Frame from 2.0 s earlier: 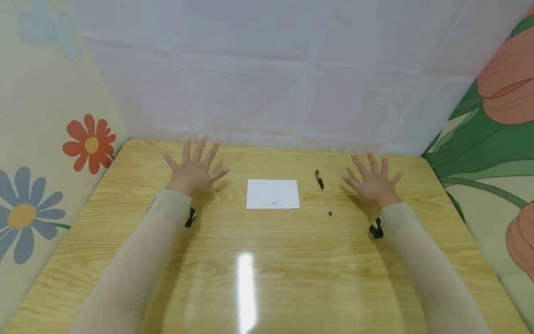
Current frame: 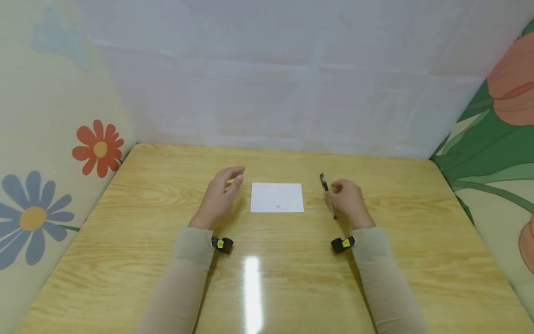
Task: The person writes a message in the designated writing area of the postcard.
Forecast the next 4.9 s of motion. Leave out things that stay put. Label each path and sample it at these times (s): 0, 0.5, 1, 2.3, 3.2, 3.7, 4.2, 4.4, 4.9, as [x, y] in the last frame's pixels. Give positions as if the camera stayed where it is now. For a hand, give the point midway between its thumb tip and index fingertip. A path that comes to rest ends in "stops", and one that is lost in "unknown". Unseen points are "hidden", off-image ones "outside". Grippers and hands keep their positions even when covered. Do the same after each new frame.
clear pen with black grip: [329, 197] [329, 197] [330, 196] [317, 194] [296, 201] [289, 205] [287, 202] [285, 202] [285, 193]
pen cap with black clip: [323, 179] [323, 179] [323, 179] [301, 180] [277, 190] [269, 195] [267, 194] [265, 194] [263, 188]
left hand: [227, 171] [228, 176] [230, 179] [230, 180] [244, 186] [250, 192] [246, 191] [244, 190] [242, 185]
right hand: [312, 188] [311, 192] [312, 193] [298, 193] [281, 201] [274, 205] [276, 200] [279, 196] [278, 195]

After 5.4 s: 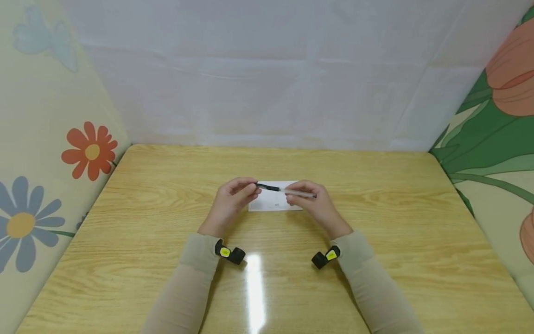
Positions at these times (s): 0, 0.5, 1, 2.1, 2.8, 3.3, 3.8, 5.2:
clear pen with black grip: [285, 190] [288, 192] [293, 190] [297, 192] [297, 193] [297, 193] [297, 195] [323, 184]
pen cap with black clip: [262, 186] [265, 187] [268, 189] [272, 192] [272, 194] [271, 194] [270, 195] [237, 182]
left hand: [240, 184] [243, 186] [247, 189] [252, 192] [251, 192] [251, 193] [249, 194] [218, 182]
right hand: [269, 193] [266, 193] [268, 190] [266, 192] [266, 192] [266, 193] [266, 194] [290, 180]

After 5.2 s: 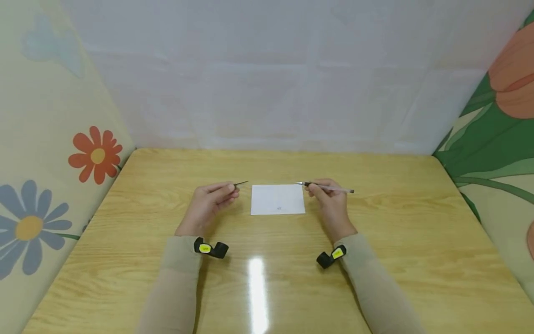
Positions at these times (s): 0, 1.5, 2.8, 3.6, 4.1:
pen cap with black clip: [239, 185] [223, 180] [214, 184] stops
left hand: [220, 185] [203, 182] [195, 183] [196, 187] [196, 188]

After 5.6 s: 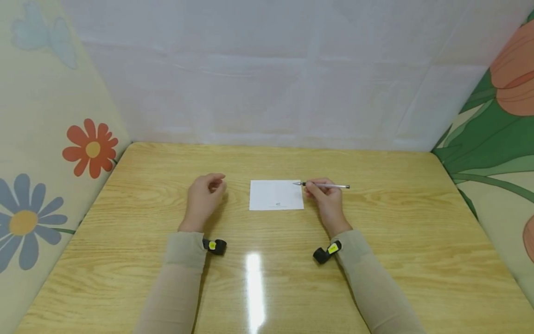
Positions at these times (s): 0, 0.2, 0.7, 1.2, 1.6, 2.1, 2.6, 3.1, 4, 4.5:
clear pen with black grip: [321, 185] [321, 185] [321, 185] [321, 185] [321, 186] [320, 186] [319, 185] [310, 181] [292, 175] [288, 172]
left hand: [208, 179] [211, 178] [224, 186] [231, 190] [234, 194] unknown
right hand: [289, 182] [290, 182] [289, 182] [289, 181] [289, 182] [288, 182] [286, 182] [277, 178] [258, 172] [255, 171]

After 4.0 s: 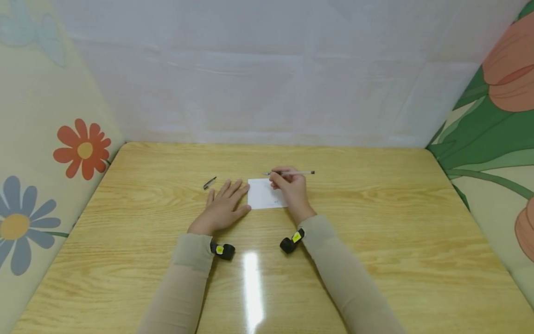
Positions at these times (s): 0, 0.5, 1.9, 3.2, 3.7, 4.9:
clear pen with black grip: [289, 173] [284, 171] [275, 172] [271, 174] stops
right hand: [254, 171] [251, 170] [244, 174] [240, 178] stops

